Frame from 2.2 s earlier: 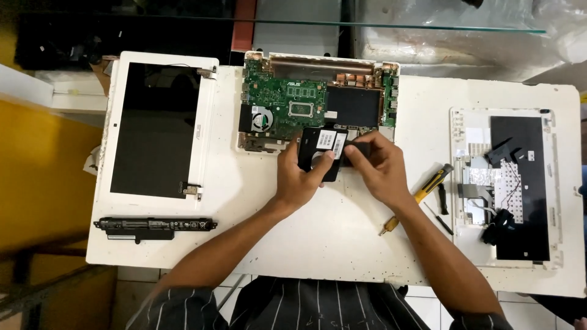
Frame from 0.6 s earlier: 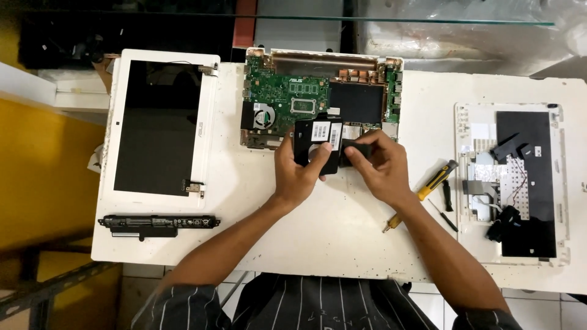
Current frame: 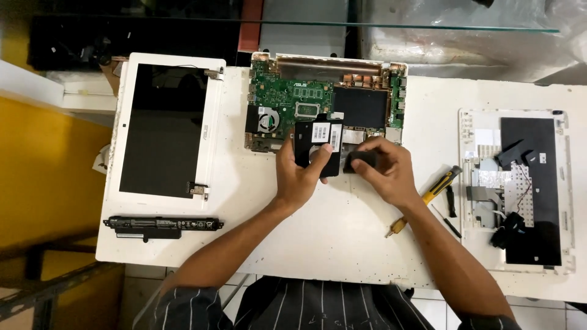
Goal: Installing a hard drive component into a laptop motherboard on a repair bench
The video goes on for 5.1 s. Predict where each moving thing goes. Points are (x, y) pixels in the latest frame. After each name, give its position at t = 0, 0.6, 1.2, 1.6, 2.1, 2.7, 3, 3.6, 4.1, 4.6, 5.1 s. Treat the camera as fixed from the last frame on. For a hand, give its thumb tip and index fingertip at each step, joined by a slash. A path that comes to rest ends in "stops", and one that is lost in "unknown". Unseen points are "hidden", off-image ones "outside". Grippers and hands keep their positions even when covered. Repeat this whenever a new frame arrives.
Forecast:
black laptop hard drive: (318, 148) (324, 151) (320, 149) (320, 150) (326, 155) stops
small black cleaning pad: (361, 161) (365, 155) (359, 157) (360, 161) (365, 159) (365, 155) (369, 150) (369, 145) (375, 144) stops
left hand: (327, 144)/(319, 140) (334, 150)/(324, 144) (330, 147)/(321, 140) (330, 149)/(321, 142) (336, 153)/(328, 149) (338, 151)/(328, 148) (337, 154)/(329, 147) (338, 152)/(328, 149) (342, 152)/(335, 148) stops
right hand: (354, 162)/(357, 153) (358, 154)/(364, 150) (351, 157)/(355, 151) (351, 162)/(355, 156) (355, 160)/(359, 154) (355, 155)/(359, 149) (359, 152)/(361, 145) (362, 146)/(362, 138) (368, 143)/(373, 137) (363, 147)/(366, 146) (369, 144)/(371, 140)

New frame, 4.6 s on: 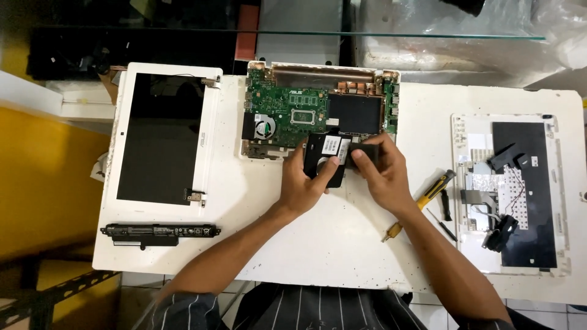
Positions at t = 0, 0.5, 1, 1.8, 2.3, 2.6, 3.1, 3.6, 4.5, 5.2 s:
black laptop hard drive: (326, 159) (323, 158) (308, 147) (326, 149) (325, 158) (325, 159) (318, 157) (318, 159) (309, 151) (315, 157)
small black cleaning pad: (364, 154) (367, 153) (355, 173) (371, 149) (367, 153) (365, 156) (351, 168) (353, 169) (345, 171) (353, 169)
left hand: (337, 155)/(328, 154) (333, 154)/(325, 151) (314, 141)/(309, 140) (328, 148)/(295, 135) (328, 146)/(319, 137) (332, 147)/(321, 141) (317, 146)/(304, 142) (319, 145)/(305, 142) (311, 139)/(298, 136) (315, 145)/(301, 141)
right hand: (357, 152)/(359, 150) (362, 149)/(364, 145) (343, 171)/(344, 162) (372, 143)/(372, 136) (366, 147)/(369, 140) (357, 151)/(362, 145) (346, 161)/(349, 155) (346, 160)/(350, 156) (341, 165)/(345, 161) (350, 161)/(353, 159)

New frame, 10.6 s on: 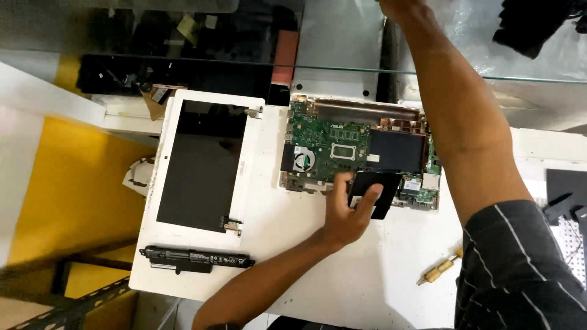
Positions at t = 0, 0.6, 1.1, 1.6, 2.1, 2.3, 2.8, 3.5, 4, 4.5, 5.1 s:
black laptop hard drive: (374, 194) (373, 191) (372, 197) (364, 205) (371, 211) (373, 213) (367, 207) (368, 214) (363, 210) (360, 210) (375, 223)
small black cleaning pad: hidden hidden hidden (417, 188) (401, 213) (398, 217) (391, 221) (398, 223) (392, 221) (393, 222) (408, 218)
left hand: (379, 188)/(363, 188) (376, 186)/(361, 185) (374, 192)/(358, 186) (370, 196)/(353, 194) (377, 201)/(359, 198) (379, 200)/(361, 200) (373, 197)/(358, 195) (374, 202)/(359, 196) (371, 199)/(355, 197) (368, 200)/(353, 196) (382, 213)/(365, 209)

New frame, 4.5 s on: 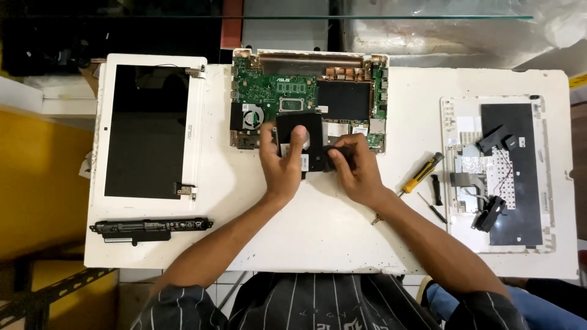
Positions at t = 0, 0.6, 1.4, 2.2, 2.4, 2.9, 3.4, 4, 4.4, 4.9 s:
black laptop hard drive: (300, 143) (315, 154) (281, 129) (318, 156) (317, 156) (320, 157) (318, 155) (314, 151) (298, 157) (307, 157)
small black cleaning pad: (338, 158) (351, 151) (342, 160) (362, 156) (362, 152) (362, 152) (359, 151) (363, 141) (355, 139) (355, 143)
left hand: (304, 130)/(293, 131) (319, 142)/(306, 143) (281, 114)/(271, 116) (323, 142)/(309, 144) (321, 143)/(307, 140) (334, 152)/(313, 140) (332, 150)/(309, 139) (312, 129)/(313, 136) (284, 124)/(314, 153) (289, 121)/(335, 132)
right hand: (334, 151)/(336, 146) (345, 144)/(346, 140) (337, 154)/(339, 148) (359, 145)/(364, 142) (355, 145)/(360, 140) (355, 142)/(358, 138) (352, 141)/(356, 137) (364, 134)/(364, 127) (360, 135)/(360, 127) (349, 141)/(356, 134)

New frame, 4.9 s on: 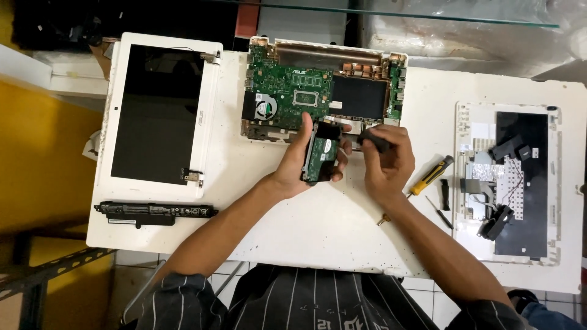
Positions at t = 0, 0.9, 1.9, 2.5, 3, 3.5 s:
black laptop hard drive: (322, 152) (331, 162) (333, 167) (335, 169) (342, 160) (343, 163)
small black cleaning pad: (373, 141) (312, 195) (345, 149) (342, 159) (334, 168) (360, 146)
left hand: (307, 115)/(353, 129) (322, 117)/(373, 141) (331, 125)/(371, 143) (330, 130)/(372, 130) (319, 137)/(363, 117) (311, 138)/(367, 124)
right hand: (367, 139)/(375, 133) (321, 192)/(309, 188) (351, 156)/(340, 151) (346, 163)/(337, 159) (345, 160)/(338, 159) (358, 149)/(352, 147)

